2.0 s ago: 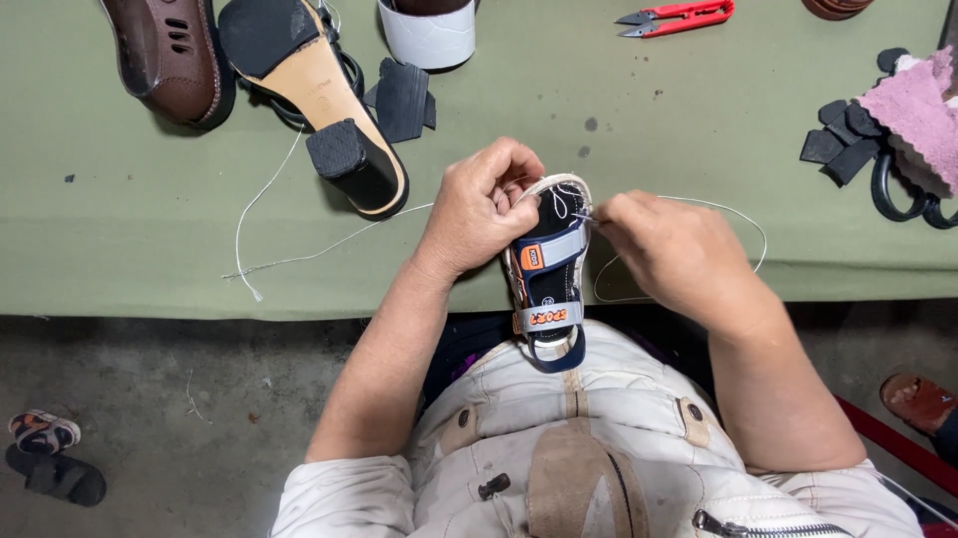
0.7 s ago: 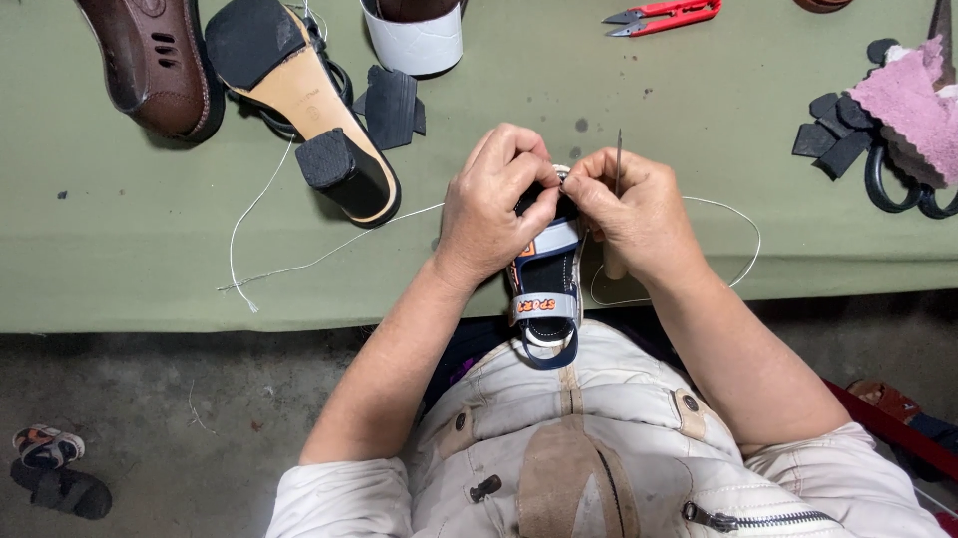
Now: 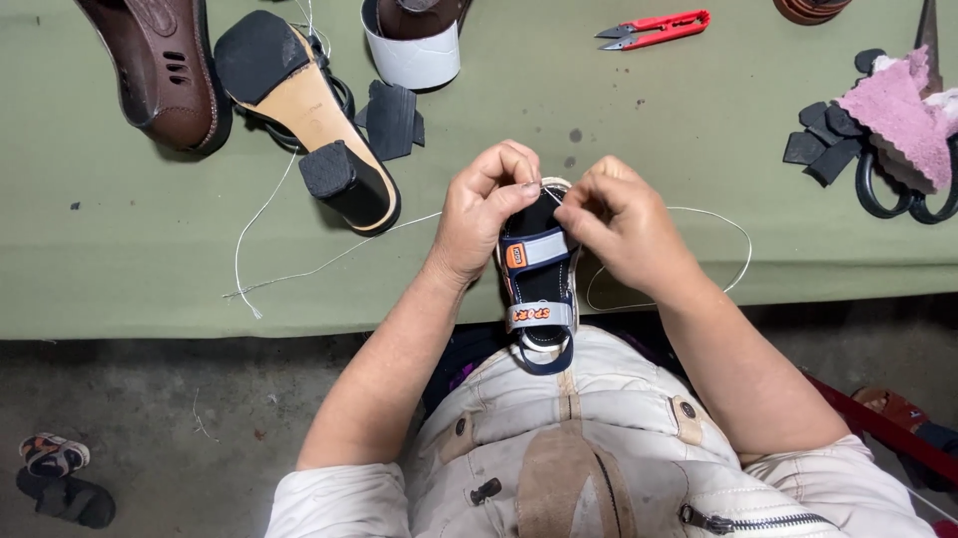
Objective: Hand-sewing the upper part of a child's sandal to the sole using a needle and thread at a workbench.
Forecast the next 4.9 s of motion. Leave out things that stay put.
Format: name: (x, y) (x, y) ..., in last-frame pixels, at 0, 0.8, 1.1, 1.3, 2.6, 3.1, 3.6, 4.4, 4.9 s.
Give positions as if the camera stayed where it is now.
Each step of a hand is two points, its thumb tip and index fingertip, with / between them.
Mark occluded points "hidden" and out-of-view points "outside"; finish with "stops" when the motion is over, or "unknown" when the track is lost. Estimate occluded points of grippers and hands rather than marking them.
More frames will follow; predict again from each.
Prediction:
child's navy sport sandal: (539, 276) (541, 283) (542, 285) (541, 283) (538, 284) (536, 277) (538, 249) (559, 229) (551, 239)
wooden-handled sewing awl: hidden hidden hidden hidden hidden (650, 286) (655, 229) (661, 164) (679, 165)
white sewing thread: (551, 193) (545, 213) (548, 214) (550, 208) (538, 208) (569, 206) (599, 200) (596, 142) (591, 130)
left hand: (538, 188)/(526, 196) (549, 221)/(532, 228) (553, 227)/(541, 232) (550, 223)/(544, 229) (534, 216)/(529, 225) (523, 211)/(527, 190) (516, 174)/(514, 152) (553, 149)/(549, 131) (527, 120)/(528, 124)
right hand: (561, 216)/(570, 215) (555, 213)/(558, 214) (551, 212)/(556, 216) (551, 208)/(556, 213) (549, 220)/(543, 197) (629, 225)/(637, 230) (880, 225)/(888, 190) (606, 157)/(617, 154) (696, 70)/(680, 117)

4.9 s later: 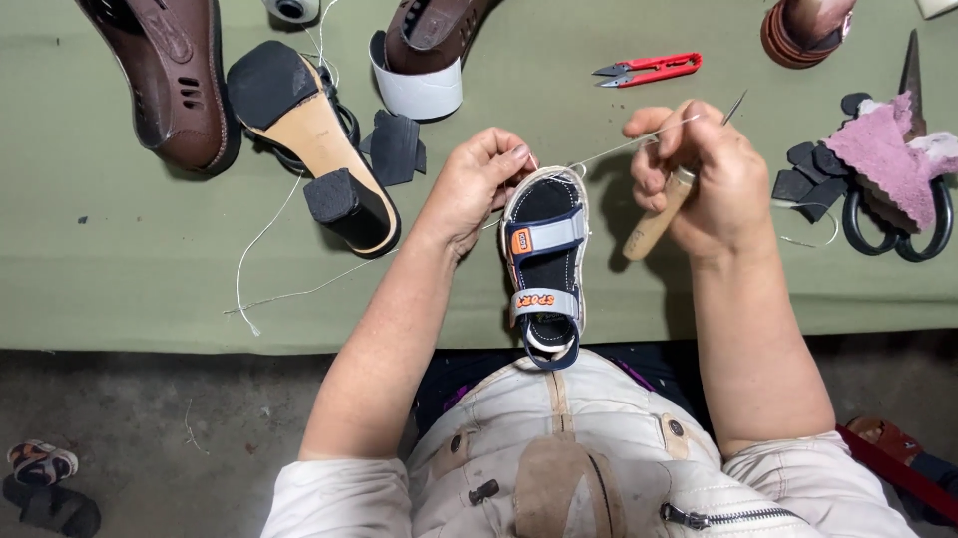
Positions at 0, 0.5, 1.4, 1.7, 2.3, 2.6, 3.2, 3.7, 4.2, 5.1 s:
child's navy sport sandal: (546, 265) (557, 268) (556, 286) (561, 270) (563, 275) (559, 281) (576, 303) (574, 328) (572, 333) (587, 332)
wooden-handled sewing awl: (671, 199) (681, 208) (663, 237) (568, 329) hidden hidden hidden hidden hidden hidden
white sewing thread: (587, 161) (580, 176) (564, 200) (556, 233) (557, 221) (566, 223) (564, 247) (566, 244) (565, 251) (563, 191)
brown perforated shoe: (434, 27) (434, 27) (434, 27) (434, 27) (434, 27) (434, 27) (434, 27) (434, 27) (434, 27) outside
left hand: (526, 149)/(527, 153) (500, 134)/(505, 144) (549, 212)/(544, 207) (560, 207)/(554, 202) (564, 198)/(564, 194) (567, 200)/(563, 199) (573, 222)/(571, 223) (579, 238)/(562, 238) (572, 233)/(544, 232) (427, 4)/outside
right hand: (688, 110)/(672, 154) (720, 110)/(694, 175) (698, 167)/(675, 219) (498, 384)/(524, 371) (593, 213)/(599, 181) (588, 212)/(588, 182) (613, 228)/(593, 213) (587, 256)/(579, 255) (582, 260)/(576, 263) (597, 263)/(595, 266)

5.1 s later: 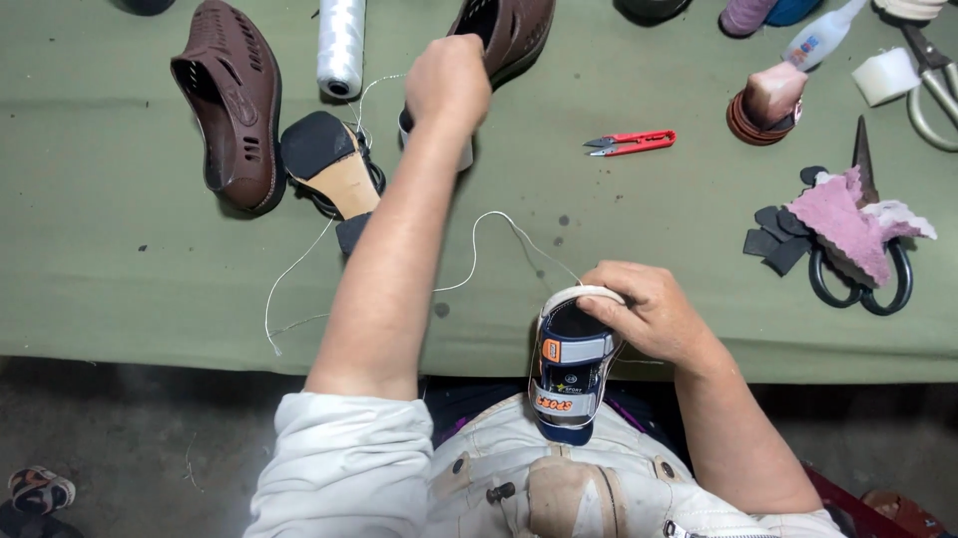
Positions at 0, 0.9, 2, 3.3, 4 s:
child's navy sport sandal: (573, 360) (599, 346) (552, 304) (568, 358) (570, 357)
white sewing thread: (524, 236) (524, 236) (524, 236) (524, 236) (498, 275)
brown perforated shoe: (506, 27) outside hidden hidden hidden
left hand: (449, 88)/(473, 79) outside (542, 240)/(547, 226) (535, 301)/(567, 280) (550, 321)/(568, 284)
right hand: (582, 299)/(581, 302) (609, 295)/(606, 297) (606, 214)/(576, 229) (577, 287)/(590, 305) (582, 295)/(581, 301)

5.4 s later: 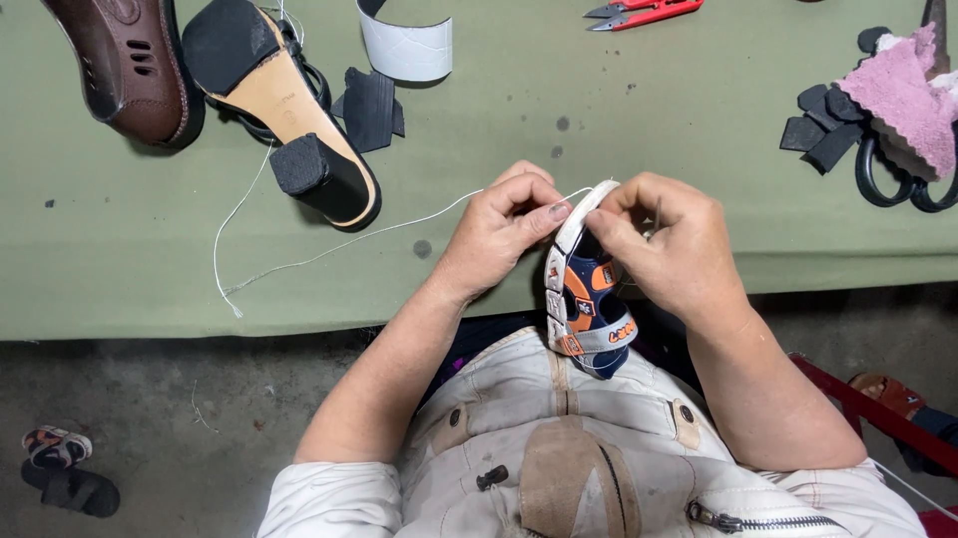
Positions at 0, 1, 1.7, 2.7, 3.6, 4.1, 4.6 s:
child's navy sport sandal: (588, 284) (584, 279) (572, 270) (563, 268) (573, 273) (596, 280) (601, 276)
wooden-handled sewing awl: (644, 232) (634, 241) hidden hidden (753, 308) hidden hidden
white sewing thread: (572, 194) (563, 198) (537, 179) (538, 181) (561, 219) (629, 234) (639, 229)
left hand: (562, 208)/(565, 209) (554, 216)/(554, 229) (496, 173)/(511, 184) (473, 168)/(491, 184) (485, 183)/(482, 207) (539, 153)/(529, 188) (603, 238)/(602, 188)
right hand: (593, 213)/(599, 222) (581, 235)/(602, 204) (595, 288)/(599, 277) (728, 368)/(730, 392) (753, 232)/(777, 278) (620, 253)/(607, 278) (624, 252)/(613, 273)

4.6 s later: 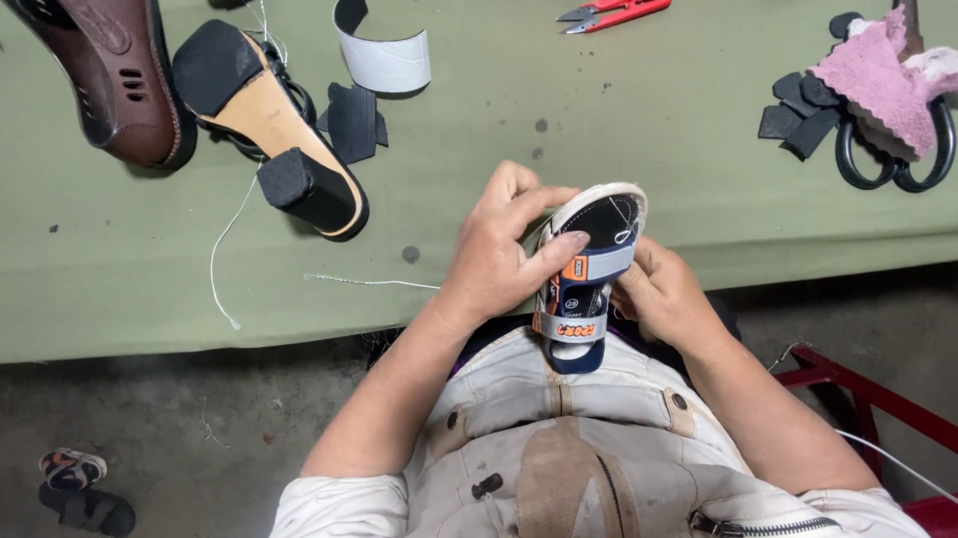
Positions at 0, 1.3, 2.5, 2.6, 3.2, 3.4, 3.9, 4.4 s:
child's navy sport sandal: (587, 276) (564, 273) (571, 269) (570, 271) (571, 268) (571, 269) stops
wooden-handled sewing awl: hidden (728, 272) (702, 329) (644, 355) (632, 253) (632, 253) (618, 254) (610, 253)
white sewing thread: (620, 229) (623, 207) (628, 211) (631, 210) (597, 196) (597, 197) (591, 202) (587, 204)
left hand: (583, 240)/(579, 191) (493, 187)/(484, 231) (554, 217)/(533, 207) (555, 217)/(531, 188) (551, 207)/(546, 194) (548, 207)/(544, 196) (556, 216)/(542, 201) (555, 216)/(542, 207)
right hand: (610, 252)/(602, 274) (696, 216)/(731, 269) (744, 286)/(721, 237) (639, 394)/(619, 343) (636, 277)/(640, 236) (635, 276)/(640, 236) (621, 276)/(627, 240) (605, 274)/(613, 244)

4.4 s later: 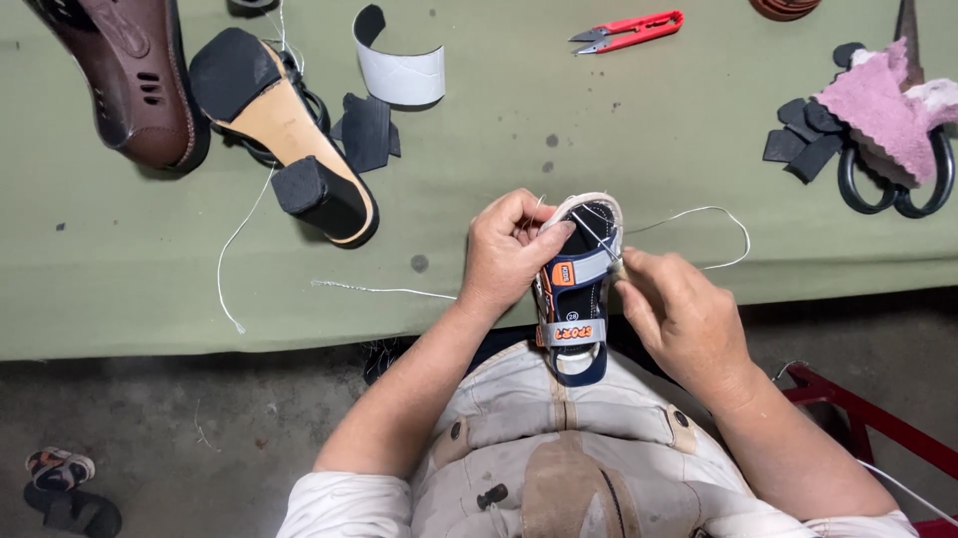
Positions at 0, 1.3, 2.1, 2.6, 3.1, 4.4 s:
wooden-handled sewing awl: (620, 266) (605, 265) (616, 256) (620, 261) (618, 257) (599, 245)
white sewing thread: (599, 217) (532, 205) (552, 199) (557, 209) (556, 208) (547, 199)
left hand: (566, 228)/(554, 218) (559, 236)/(541, 216) (536, 202)/(540, 200) (540, 217)/(544, 216) (542, 217)/(545, 216) (558, 222)/(563, 221)
right hand: (615, 287)/(623, 258) (613, 274)/(613, 250) (628, 264)/(621, 252) (609, 281)/(641, 255) (619, 270)/(633, 263) (577, 256)/(589, 236)

